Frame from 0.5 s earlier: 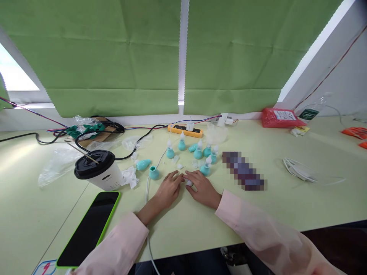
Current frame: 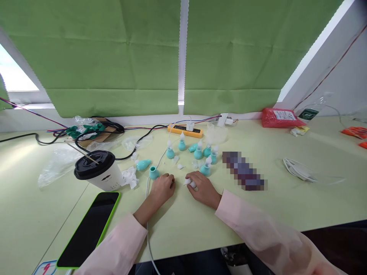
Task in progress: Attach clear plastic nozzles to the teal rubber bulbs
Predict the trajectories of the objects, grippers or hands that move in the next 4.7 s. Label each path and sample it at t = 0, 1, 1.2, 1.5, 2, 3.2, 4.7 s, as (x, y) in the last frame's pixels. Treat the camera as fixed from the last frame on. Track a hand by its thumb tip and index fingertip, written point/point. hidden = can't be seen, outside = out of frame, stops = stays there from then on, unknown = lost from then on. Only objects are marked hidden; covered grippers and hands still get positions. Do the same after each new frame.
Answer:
small clear plastic cap: (195, 164) (195, 164) (193, 167) (190, 171) (183, 180) stops
left hand: (174, 183)/(174, 183) (189, 169)/(195, 162) (195, 170)/(199, 164) (190, 168)/(194, 166) (181, 178)/(184, 171) (182, 184)/(183, 174) (184, 182)/(184, 176)
right hand: (190, 184)/(185, 180) (188, 189)/(186, 188) (189, 189)/(187, 188) (190, 186)/(185, 184) (192, 179)/(187, 175) (191, 183)/(184, 177) (188, 188)/(182, 178)

